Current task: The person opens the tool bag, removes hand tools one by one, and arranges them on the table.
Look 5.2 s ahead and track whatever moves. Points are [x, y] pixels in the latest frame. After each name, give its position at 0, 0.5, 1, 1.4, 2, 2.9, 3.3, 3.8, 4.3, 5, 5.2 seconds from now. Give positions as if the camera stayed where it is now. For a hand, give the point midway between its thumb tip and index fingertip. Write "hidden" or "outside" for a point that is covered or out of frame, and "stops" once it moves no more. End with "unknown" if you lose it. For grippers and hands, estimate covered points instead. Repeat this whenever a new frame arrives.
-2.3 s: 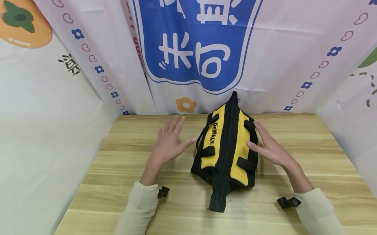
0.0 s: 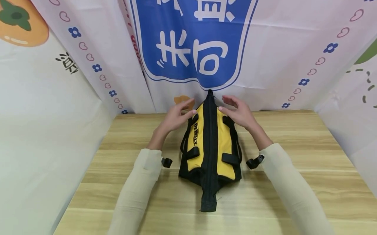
left hand: [190, 105] [197, 95] [203, 92] [204, 93] [203, 93] [202, 94] [202, 93] [201, 93] [200, 93] [196, 93] [195, 93]
right hand: [216, 102] [212, 97] [210, 96] [209, 96] [210, 95] [210, 114] [211, 128] [212, 148] [213, 175] [213, 178] [214, 178]

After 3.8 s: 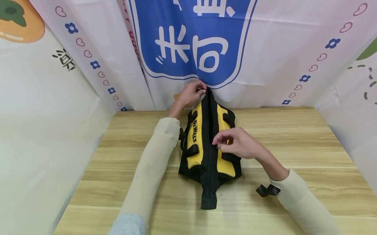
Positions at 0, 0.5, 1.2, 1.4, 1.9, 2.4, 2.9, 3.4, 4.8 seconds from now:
left hand: [200, 91] [200, 90] [195, 91] [195, 91] [195, 90] [199, 107] [203, 119] [193, 123] [168, 128]
right hand: [212, 146] [213, 173] [213, 176] [214, 176] [213, 147] [210, 125] [207, 126] [220, 126] [244, 126]

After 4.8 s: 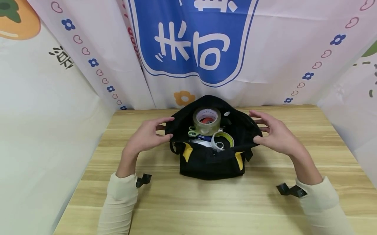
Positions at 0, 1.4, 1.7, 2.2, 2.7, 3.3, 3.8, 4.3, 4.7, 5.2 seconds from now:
thin white tape roll: [201, 143] [201, 143] [201, 143] [201, 143] [201, 143] [202, 149] [201, 142] [209, 125] [226, 113] [249, 104]
left hand: [168, 127] [179, 123] stops
right hand: [246, 125] [229, 116] [210, 120] [197, 129] [195, 139] [196, 147] [199, 137] [212, 118] [230, 104] [254, 99]

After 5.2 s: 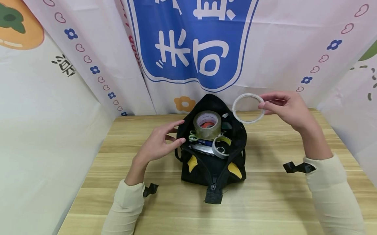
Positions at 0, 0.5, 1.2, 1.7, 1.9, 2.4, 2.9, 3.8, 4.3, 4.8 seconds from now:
thin white tape roll: [249, 108] [263, 109] [258, 119] [249, 123] stops
right hand: [253, 103] [267, 107] [260, 116] [251, 117] [251, 119] [250, 117] [240, 107] [207, 114] [196, 122] [196, 128]

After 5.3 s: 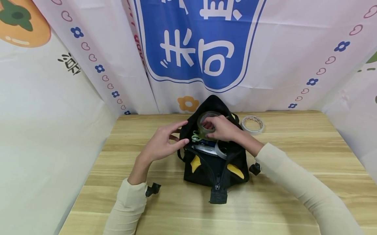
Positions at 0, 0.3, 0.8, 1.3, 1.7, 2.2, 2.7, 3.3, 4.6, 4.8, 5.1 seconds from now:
wide clear packing tape roll: [210, 125] [210, 124] [209, 123] [212, 116] [226, 106] [248, 110] [266, 114] [279, 117] [280, 123] stops
right hand: [199, 131] [199, 131] [200, 127] [206, 120] [223, 110] [244, 112] [260, 116] [271, 120] [266, 122] [263, 120] [255, 117]

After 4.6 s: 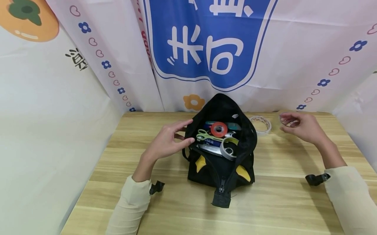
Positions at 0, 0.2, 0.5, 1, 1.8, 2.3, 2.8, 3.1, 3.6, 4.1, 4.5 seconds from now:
white tape roll with yellow core: [230, 148] [230, 148] [230, 148] [230, 148] [230, 148] [230, 148] [230, 148] [221, 151] [221, 150] [221, 151] [217, 149]
right hand: [274, 123] [271, 121] [263, 118] [241, 116] [211, 128] [207, 140] [206, 142] [204, 141] [207, 142] [207, 144] [208, 139]

